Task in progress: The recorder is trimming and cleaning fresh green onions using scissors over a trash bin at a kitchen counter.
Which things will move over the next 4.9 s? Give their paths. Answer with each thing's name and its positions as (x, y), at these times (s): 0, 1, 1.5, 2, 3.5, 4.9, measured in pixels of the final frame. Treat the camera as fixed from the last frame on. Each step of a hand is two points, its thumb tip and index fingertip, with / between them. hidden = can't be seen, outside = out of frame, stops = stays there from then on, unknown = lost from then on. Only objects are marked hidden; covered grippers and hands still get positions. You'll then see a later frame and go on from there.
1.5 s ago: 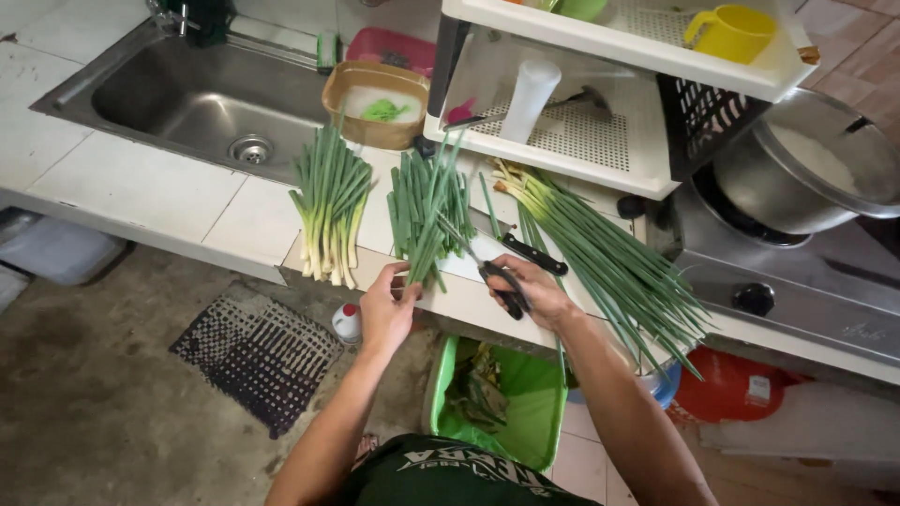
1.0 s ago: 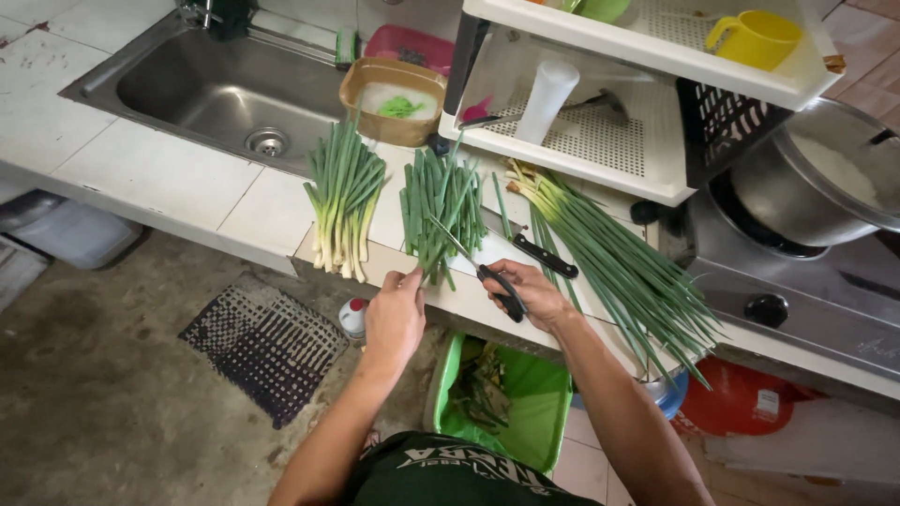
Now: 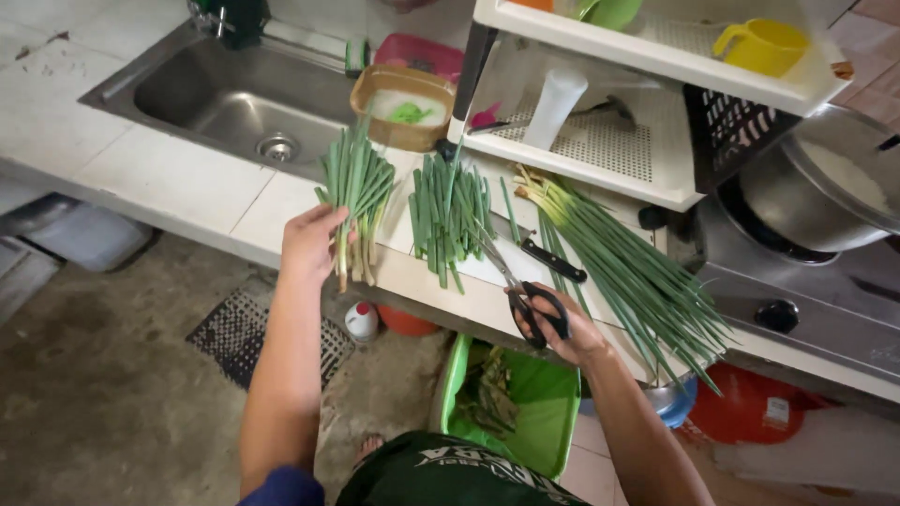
black-handled scissors: (517, 290) (619, 292) (639, 291) stops
trimmed green onion: (347, 214) (408, 252) (498, 281) (518, 297) (531, 300) (524, 295)
left hand: (345, 212)/(338, 208) (409, 238)/(398, 232) (524, 291)/(504, 277) (536, 315)/(536, 302) (556, 327)/(544, 323) (540, 308)/(535, 295)
right hand: (532, 297)/(521, 295) (613, 311)/(644, 286) (518, 340)/(522, 338) (555, 350)/(536, 351) (547, 376)/(543, 376) (556, 401)/(552, 396)

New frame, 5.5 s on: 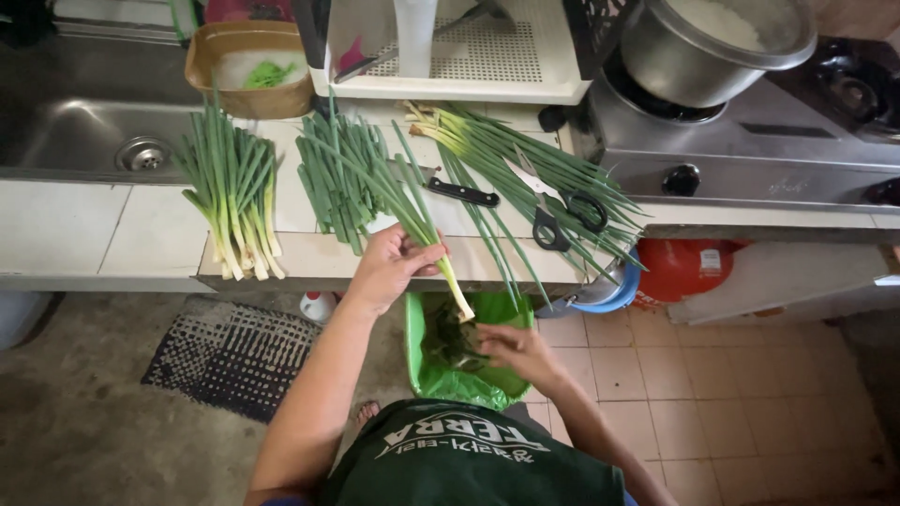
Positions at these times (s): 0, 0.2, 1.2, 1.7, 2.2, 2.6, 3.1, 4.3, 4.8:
trimmed green onion: (429, 240) (436, 239) (455, 253) (433, 239) (443, 237) (262, 181) hidden hidden hidden
left hand: (445, 249)/(437, 233) (453, 252)/(445, 236) (469, 263)/(467, 246) (454, 250)/(439, 243) (472, 269)/(454, 268) (298, 215)/(297, 210) (249, 200)/(214, 185) (437, 137)/(439, 139) (458, 87)/(453, 86)
right hand: (490, 341)/(478, 326) (497, 323)/(481, 310) (505, 330)/(503, 327) (485, 347)/(479, 335) (478, 317)/(472, 304) (479, 329)/(473, 311) (537, 261)/(540, 249) (579, 331)/(579, 319) (546, 256)/(557, 229)

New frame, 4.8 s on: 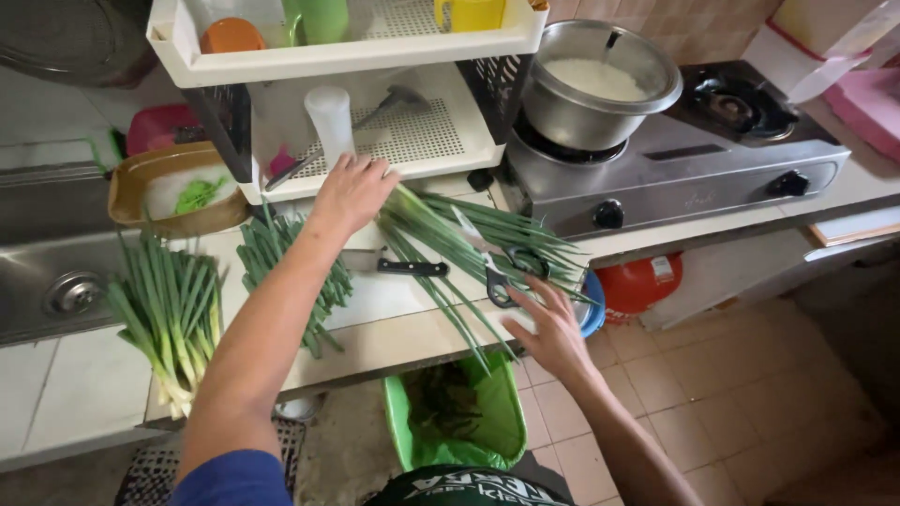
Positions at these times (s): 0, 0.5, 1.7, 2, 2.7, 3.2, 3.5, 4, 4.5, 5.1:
black-handled scissors: (498, 257) (498, 257) (498, 257) (483, 271) (548, 275) (510, 333) (497, 345) (495, 448) (524, 446) (501, 434)
long leafy green onion: (450, 239) (349, 202) (396, 318) (390, 318) (369, 328) (374, 341) (382, 372) (357, 467) (344, 465) (336, 475)
left hand: (389, 182)/(384, 181) (198, 169)/(208, 163) (366, 405)/(375, 404) (360, 405)/(368, 409) (330, 413)/(334, 401) (310, 433)/(309, 418) (297, 466)/(299, 444) outside outside outside
right hand: (504, 323)/(509, 295) (483, 302)/(490, 275) (501, 298)/(509, 273) (488, 296)/(511, 265) (573, 274)/(552, 286) (534, 346)/(514, 346) (527, 366)/(507, 360) (527, 482)/(522, 482) (548, 461)/(535, 472) (519, 454)/(522, 462)

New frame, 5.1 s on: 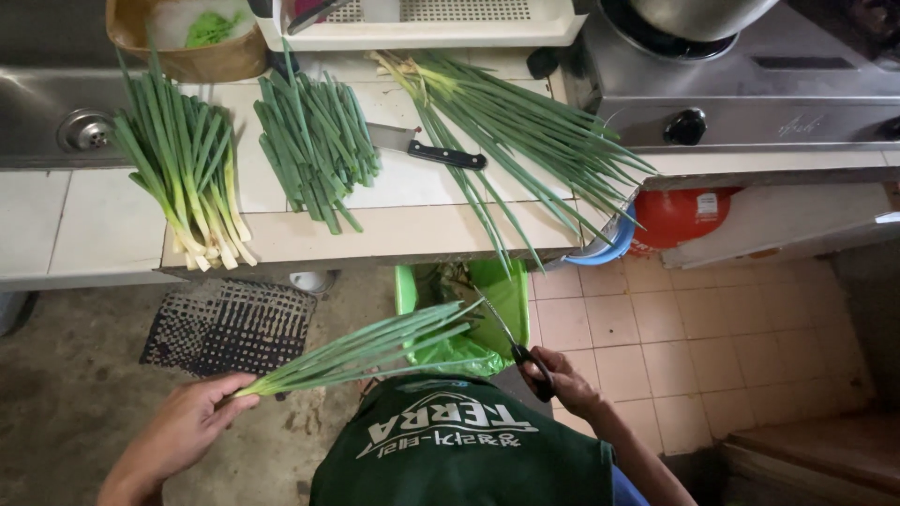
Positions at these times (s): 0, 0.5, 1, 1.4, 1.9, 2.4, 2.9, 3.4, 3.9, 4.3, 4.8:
black-handled scissors: (516, 347) (531, 367) (520, 369) (527, 368) (532, 364) (515, 364) (517, 362) (534, 360) stops
long leafy green onion: (342, 356) (331, 336) (344, 338) (348, 336) (353, 337) (366, 364) (383, 369) (386, 342) (388, 334) (395, 328) (397, 331)
left hand: (249, 403)/(255, 388) (243, 399)/(257, 404) (254, 399)/(267, 407) (258, 398)/(270, 408) (261, 397)/(269, 415) (287, 403)/(290, 425) (312, 405)/(307, 430) (305, 390)/(312, 389) (303, 375)/(317, 350) (314, 373)/(321, 350) (314, 374)/(321, 352)
right hand: (527, 366)/(527, 374) (553, 397)/(536, 394) (539, 405)/(526, 393) (547, 409)/(534, 389) (551, 395)/(538, 396) (541, 388)/(521, 379) (535, 384)/(525, 383) (565, 396)/(548, 392) (566, 391)/(555, 388) (554, 384)/(539, 386) (558, 381)/(540, 383)

